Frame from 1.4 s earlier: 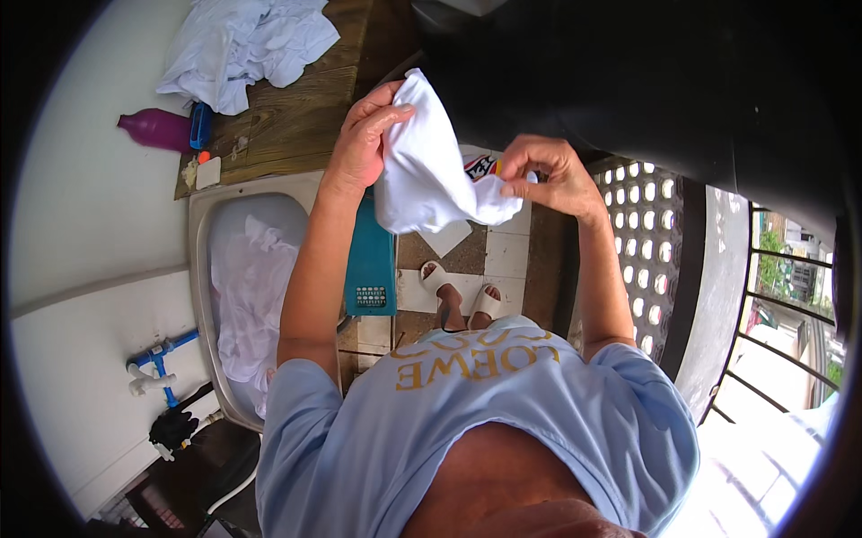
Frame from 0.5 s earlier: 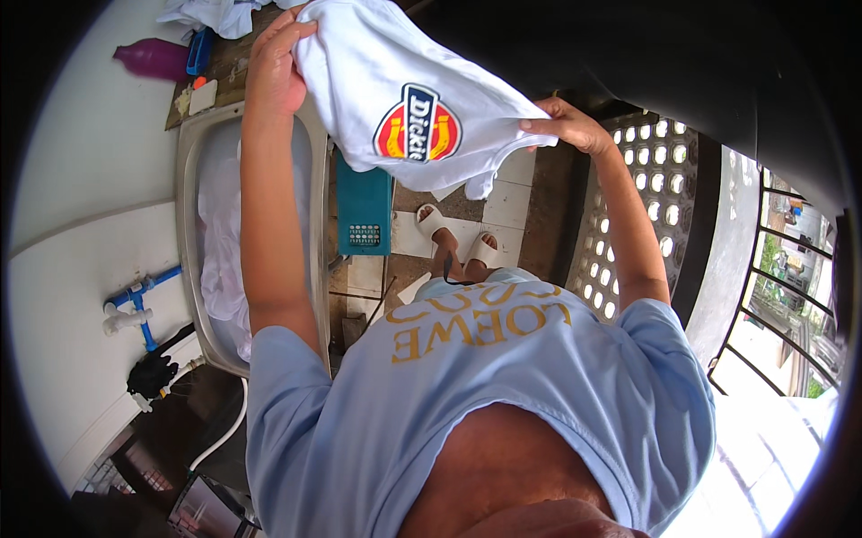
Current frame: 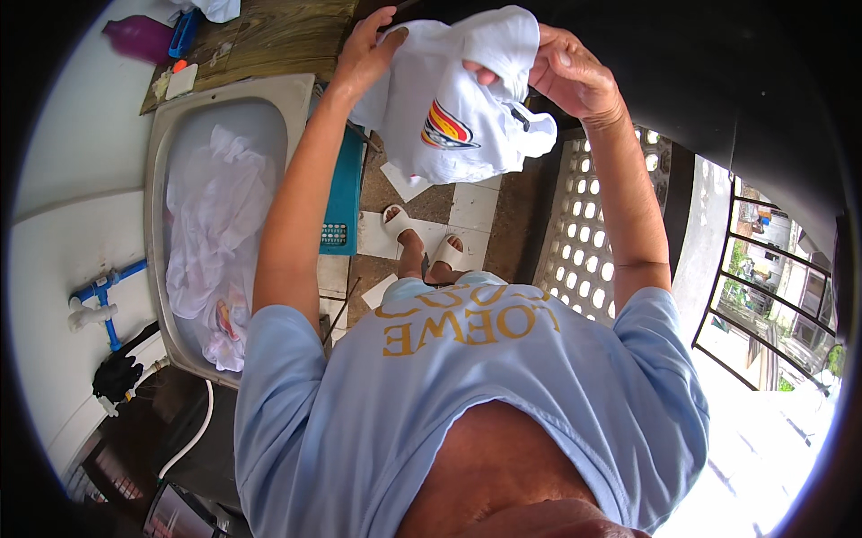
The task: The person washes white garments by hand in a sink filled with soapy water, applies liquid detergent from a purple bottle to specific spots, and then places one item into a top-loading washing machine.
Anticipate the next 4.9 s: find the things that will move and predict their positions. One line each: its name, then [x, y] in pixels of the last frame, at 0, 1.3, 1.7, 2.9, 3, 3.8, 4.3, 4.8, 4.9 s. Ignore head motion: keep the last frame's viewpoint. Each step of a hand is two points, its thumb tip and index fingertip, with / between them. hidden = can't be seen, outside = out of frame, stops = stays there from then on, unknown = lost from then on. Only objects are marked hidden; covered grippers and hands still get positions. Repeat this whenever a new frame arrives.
white Dickies logo tank top: [451, 101] [490, 57] [452, 129] [481, 109] [481, 105] [516, 87] [540, 124] [423, 116] [434, 106]
left hand: [397, 34]/[396, 23] outside [391, 153]/[399, 150] [454, 98]/[448, 80] [450, 86]/[451, 75] [533, 11]/[516, 37] [548, 4]/[430, 5] [284, 2]/[247, 35] [280, 27]/[249, 48]
right hand: [563, 69]/[483, 45] [663, 28]/[657, 19] [552, 154]/[536, 155] [576, 47]/[520, 30] [587, 41]/[532, 24] [485, 163]/[466, 164] [485, 115]/[492, 99] [517, 44]/[503, 43] [536, 34]/[520, 29]

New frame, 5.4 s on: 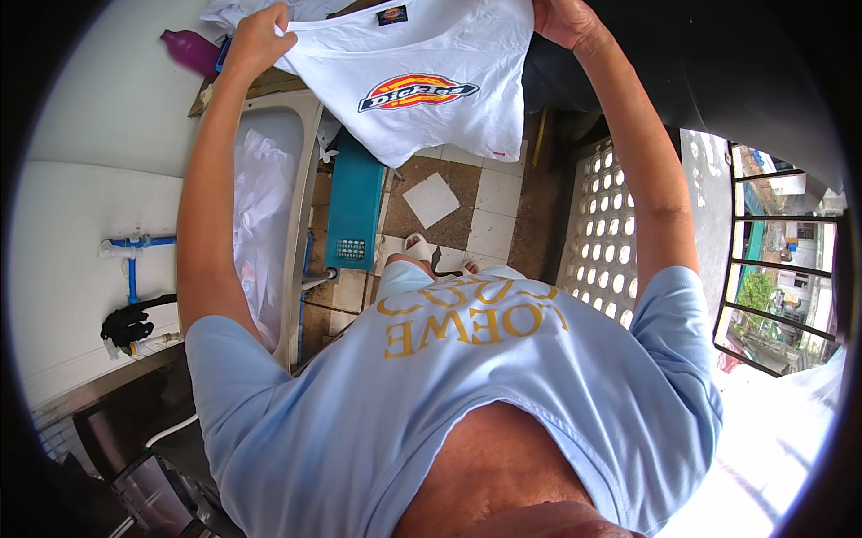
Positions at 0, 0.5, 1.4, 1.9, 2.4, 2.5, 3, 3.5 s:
white Dickies logo tank top: [418, 78] [444, 79] [435, 77] [491, 98] [510, 120] [508, 121] [513, 142] [508, 149]
left hand: [290, 32]/[281, 27] outside outside [559, 152]/[554, 138] [625, 194]/[612, 167] [625, 192]/[611, 167] [631, 206]/[618, 183] [620, 211]/[607, 185]

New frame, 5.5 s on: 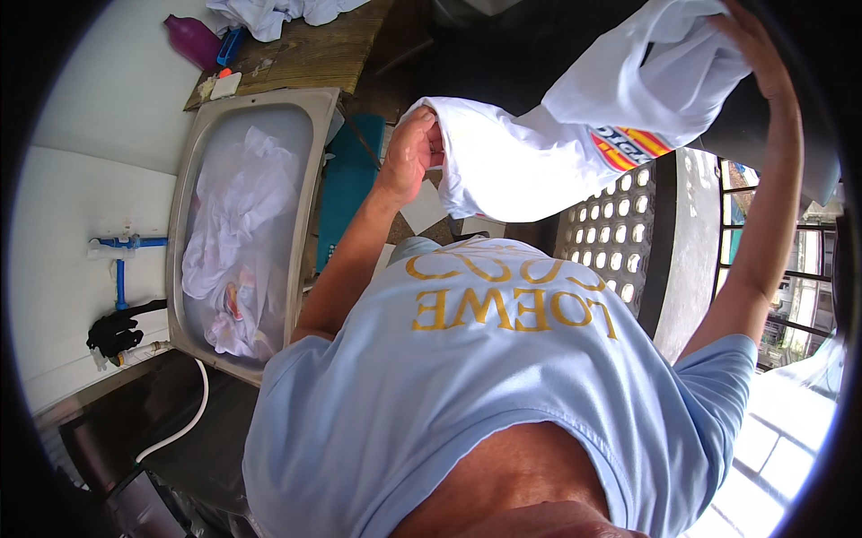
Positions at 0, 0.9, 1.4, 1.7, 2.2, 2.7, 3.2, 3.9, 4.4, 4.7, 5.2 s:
white Dickies logo tank top: [586, 137] [532, 145] [468, 146] [328, 83] [219, 121] [265, 171] [278, 182] [219, 164] [187, 167] [228, 171] [255, 165]
small yellow sticker: hidden hidden [423, 25] hidden hidden hidden hidden [187, 172] [172, 147] [217, 164] [242, 175]
left hand: [422, 112]/[455, 115] [431, 156]/[430, 155] outside unknown
right hand: [706, 18]/[701, 2] [582, 90]/[575, 83] [554, 68]/[538, 43] outside [284, 107]/[277, 86] [260, 159]/[255, 141] [256, 166]/[258, 153] [174, 138]/[175, 147] [161, 109]/[174, 110] [205, 131]/[216, 130] [219, 57]/[220, 35]

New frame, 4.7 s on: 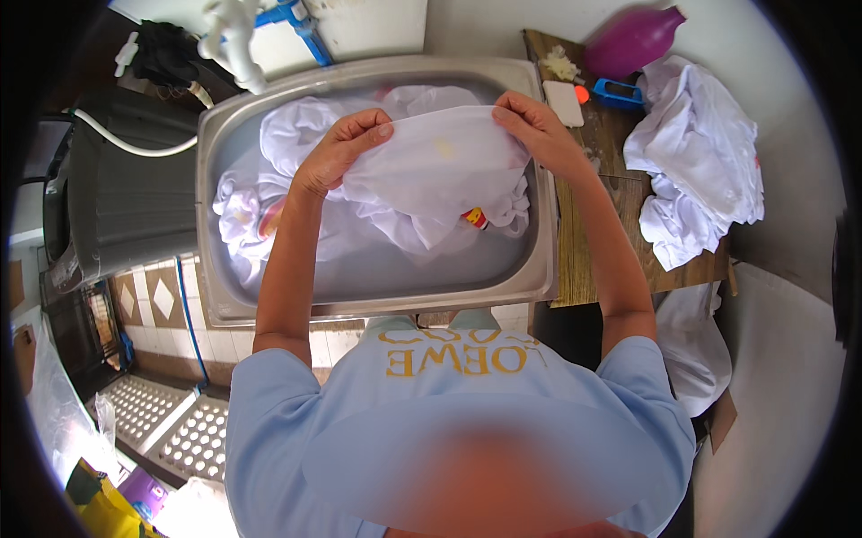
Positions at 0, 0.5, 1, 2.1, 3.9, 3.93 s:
white Dickies logo tank top: [438, 175] [452, 185] [448, 192] [447, 193] [434, 194] [434, 194]
purple detergent bottle: [630, 42] [630, 42] [634, 41] [556, 124] [488, 174] [488, 174]
small yellow sticker: [446, 149] [436, 169] [437, 171] [432, 177] hidden hidden
left hand: [392, 125]/[387, 142] [404, 155]/[397, 166] [398, 165]/[399, 164] [401, 167]/[421, 164] [394, 174]/[434, 167] [394, 174]/[434, 168]
right hand: [497, 113]/[499, 125] [606, 86]/[637, 80] [604, 48]/[653, 37] [567, 174]/[576, 99] [541, 192]/[507, 129] [542, 192]/[507, 130]

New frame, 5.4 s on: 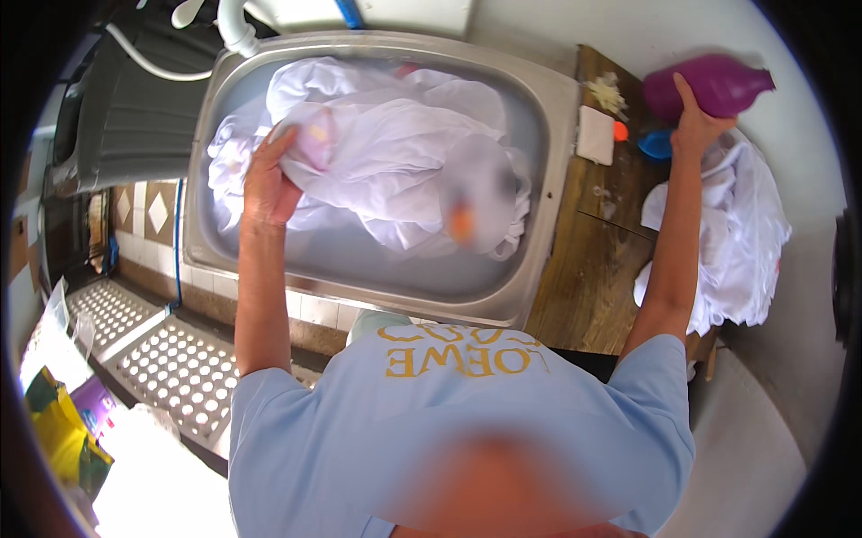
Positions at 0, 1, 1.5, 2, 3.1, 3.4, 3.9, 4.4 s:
white Dickies logo tank top: [404, 168] [404, 180] [415, 187] [404, 185] [385, 173] [377, 183] [409, 206] [395, 197]
purple detergent bottle: [706, 86] [683, 88] stops
small yellow sticker: [318, 133] hidden hidden hidden [381, 106] [376, 122] hidden hidden
left hand: [286, 129]/[302, 115] [435, 112]/[435, 104] [419, 125]/[427, 110] [355, 159]/[358, 129] [339, 121]/[355, 112] [348, 108]/[358, 108] [444, 110]/[418, 118] [440, 102]/[431, 104]
right hand: [674, 75]/[725, 94] [436, 121]/[443, 99] [498, 93]/[483, 100] [399, 106]/[403, 95] [423, 78]/[412, 80] [395, 115]/[399, 116] [452, 93]/[428, 106] [443, 95]/[412, 87]

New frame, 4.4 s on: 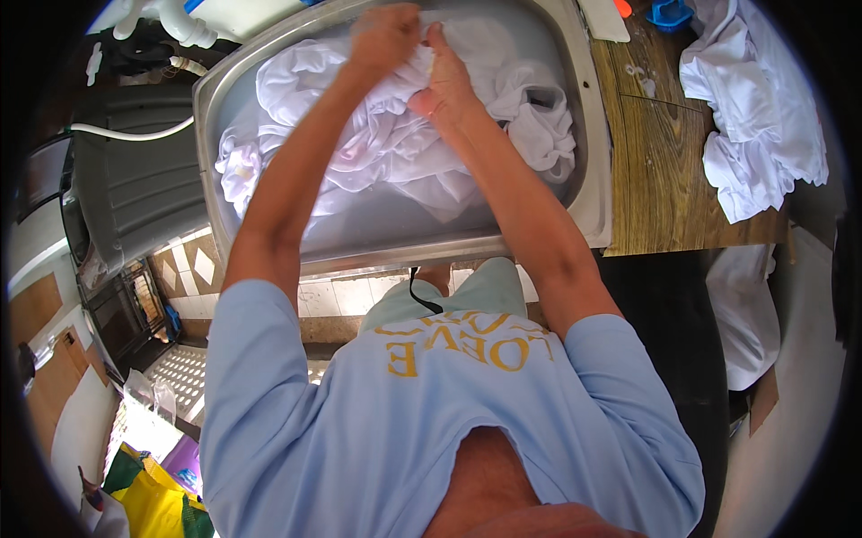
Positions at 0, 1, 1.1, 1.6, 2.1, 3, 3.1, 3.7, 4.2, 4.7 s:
white Dickies logo tank top: [431, 141] [436, 136] [434, 135] [425, 131] [425, 136] [446, 133] [439, 135] [418, 120] [442, 140] [428, 133]
small yellow sticker: hidden [426, 47] [430, 44] [417, 41] [400, 44] outside outside hidden hidden hidden
left hand: [441, 31]/[433, 36] [428, 51]/[431, 39] [427, 48]/[428, 39] [414, 39]/[421, 32] [401, 48]/[398, 46] outside outside [398, 9]/[392, 39] [453, 26]/[441, 36] [417, 27]/[412, 32]
right hand: [442, 27]/[406, 30] [457, 23]/[417, 33] [458, 25]/[418, 31] [441, 36]/[430, 37] [424, 43]/[419, 41] [410, 41]/[407, 41] [411, 42]/[408, 40] [433, 21]/[421, 19] [464, 18]/[441, 36] [442, 29]/[405, 40]

